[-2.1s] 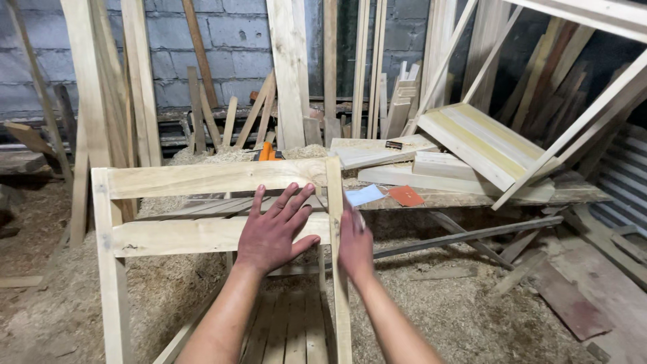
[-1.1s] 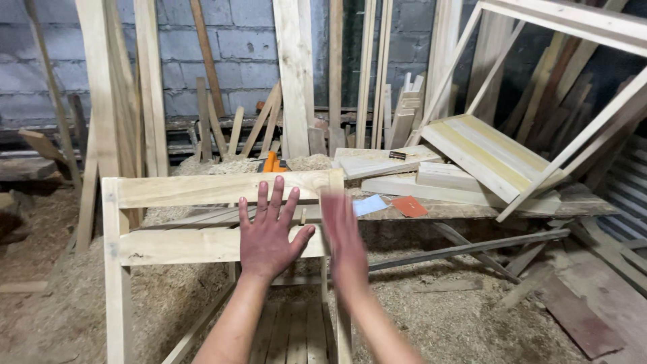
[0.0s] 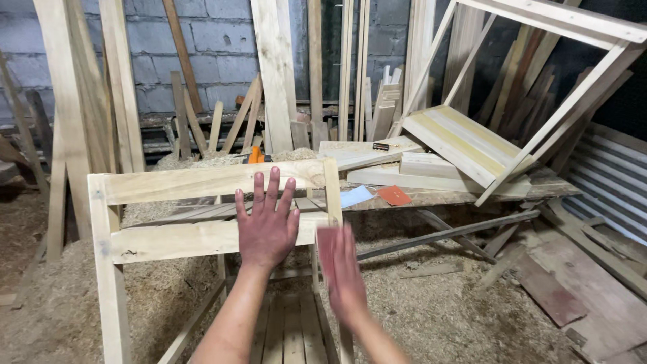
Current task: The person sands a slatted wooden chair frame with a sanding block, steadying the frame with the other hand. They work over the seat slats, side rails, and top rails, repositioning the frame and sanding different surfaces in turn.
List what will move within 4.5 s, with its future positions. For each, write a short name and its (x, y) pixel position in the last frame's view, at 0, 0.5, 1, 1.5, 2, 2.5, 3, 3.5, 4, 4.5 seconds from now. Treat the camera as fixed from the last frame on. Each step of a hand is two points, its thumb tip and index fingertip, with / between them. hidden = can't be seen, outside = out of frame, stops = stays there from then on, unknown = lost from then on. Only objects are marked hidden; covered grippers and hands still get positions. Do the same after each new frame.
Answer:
reddish sandpaper pad: (331, 253) (339, 324) (331, 220) (336, 273) (348, 304) (354, 253) (344, 238) (347, 241) (339, 150) (336, 162)
left hand: (298, 211)/(291, 179) (299, 212)/(294, 180) (300, 212)/(297, 180) (299, 212)/(296, 181) (298, 233)/(294, 205) (297, 236)/(295, 207) stops
right hand: (335, 254)/(338, 215) (332, 317)/(345, 284) (335, 238)/(342, 204) (337, 293)/(348, 260) (349, 329)/(344, 288) (352, 271)/(358, 241) (336, 260)/(332, 213) (339, 248)/(343, 215) (333, 174)/(331, 136) (326, 185)/(322, 150)

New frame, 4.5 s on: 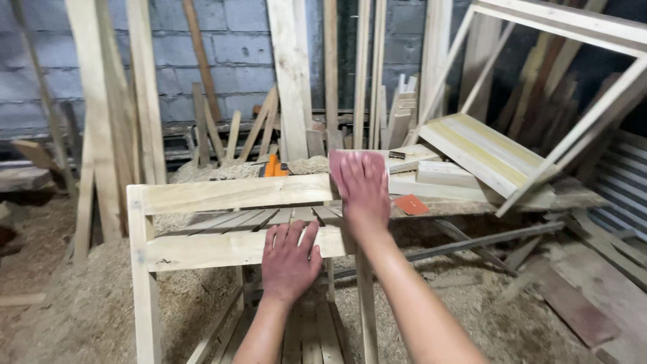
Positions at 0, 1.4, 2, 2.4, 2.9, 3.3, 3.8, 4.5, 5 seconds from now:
slatted wooden chair frame: (249, 248) (258, 248) (257, 257) (258, 253) (261, 251) (268, 250) (264, 249) stops
reddish sandpaper pad: (357, 174) (219, 206) (336, 188) (309, 187) (250, 181) (192, 177) (223, 183) (125, 202) (169, 175)
left hand: (317, 248)/(314, 221) (233, 216)/(231, 182) (330, 210)/(347, 182) (301, 188)/(311, 170) (257, 176)/(263, 177) (209, 171)/(215, 183) (237, 182)/(250, 166) (142, 199)/(147, 182) (175, 177)/(173, 183)
right hand: (347, 197)/(343, 162) (369, 189)/(376, 188) (382, 202)/(365, 211) (378, 202)/(364, 210) (377, 199)/(361, 208) (375, 198)/(359, 208) (373, 197)/(363, 207) (349, 194)/(373, 189) (227, 217)/(238, 177)

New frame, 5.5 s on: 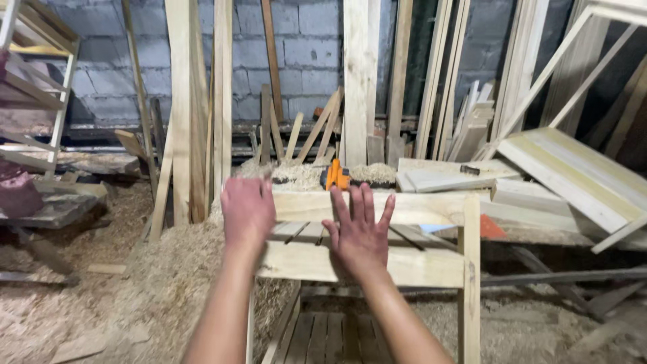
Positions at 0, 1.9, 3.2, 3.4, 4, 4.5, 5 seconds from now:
slatted wooden chair frame: (359, 266) (350, 262) (347, 263) stops
reddish sandpaper pad: (253, 185) (347, 187) (419, 196) (412, 196) (465, 202) (339, 214) (358, 223)
left hand: (266, 178)/(259, 177) (354, 187)/(364, 181) (427, 193)/(426, 199) (415, 198)/(416, 203) (463, 215)/(483, 195) (339, 244)/(367, 223) (363, 252)/(388, 245)
right hand: (322, 220)/(335, 187) (443, 237)/(473, 200) (453, 240)/(485, 202) (452, 242)/(484, 204) (451, 241)/(482, 205) (457, 230)/(474, 207) (459, 229)/(475, 206)

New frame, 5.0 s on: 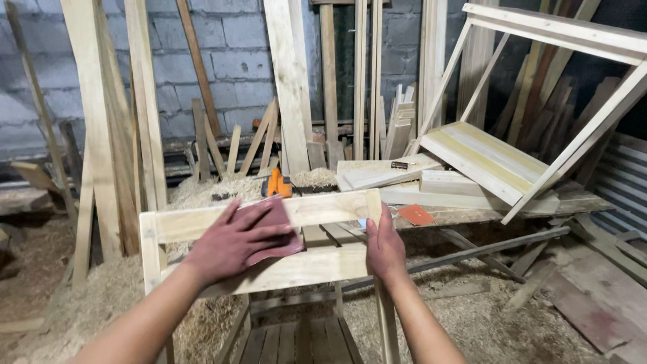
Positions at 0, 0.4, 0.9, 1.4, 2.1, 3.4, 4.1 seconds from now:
reddish sandpaper pad: (271, 229) (276, 225) (281, 224) (309, 221) (328, 218) (326, 216) (108, 262)
left hand: (278, 257)/(302, 246) (280, 248)/(309, 241) (294, 247)/(317, 232) (319, 243)/(338, 226) (313, 247)/(338, 240) (320, 245)/(343, 228) (132, 258)/(119, 229)
right hand: (370, 221)/(382, 199) (370, 222)/(380, 200) (380, 223)/(380, 208) (377, 223)/(376, 229) (381, 222)/(381, 228) (382, 218)/(381, 226) (371, 215)/(388, 209)

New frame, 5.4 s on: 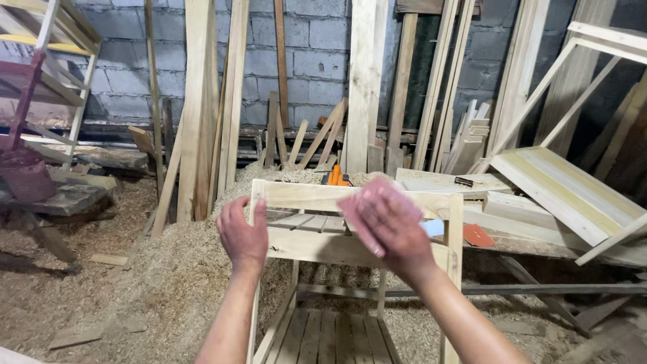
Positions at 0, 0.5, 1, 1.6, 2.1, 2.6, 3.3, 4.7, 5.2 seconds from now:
slatted wooden chair frame: (349, 251) (356, 253) (356, 252) (358, 250) (358, 254) (357, 253) (359, 256) stops
reddish sandpaper pad: (372, 210) (304, 215) (294, 208) (310, 208) (281, 218) (283, 212) (289, 215) (310, 235) (290, 245)
left hand: (272, 200)/(258, 199) (263, 215)/(251, 222) (256, 216)/(255, 218) (261, 219)/(256, 227) (246, 218)/(250, 222) (248, 219)/(251, 222) (249, 224)/(249, 229) stops
right hand: (367, 232)/(351, 210) (310, 241)/(288, 220) (300, 233)/(279, 219) (321, 240)/(296, 223) (290, 236)/(270, 224) (291, 237)/(275, 222) (296, 237)/(273, 227) (315, 259)/(293, 235) (304, 264)/(283, 232)

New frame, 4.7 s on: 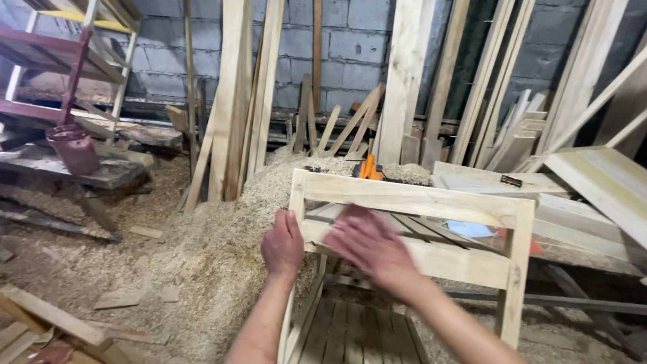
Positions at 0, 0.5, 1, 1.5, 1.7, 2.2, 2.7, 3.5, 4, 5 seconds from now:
slatted wooden chair frame: (404, 255) (405, 257) (404, 258) (399, 257) (397, 257) (394, 254) (397, 253) (398, 254) (396, 255) (389, 252)
reddish sandpaper pad: (354, 231) (332, 239) (336, 241) (323, 246) (351, 249) (409, 259) (316, 241) (319, 242) (340, 244) (452, 252)
right hand: (357, 257)/(336, 229) (346, 260)/(325, 224) (350, 263)/(328, 229) (332, 255)/(321, 229) (346, 251)/(341, 226) (397, 264)/(391, 234) (324, 255)/(317, 223) (322, 260)/(320, 226) (333, 257)/(331, 230) (464, 268)/(435, 241)

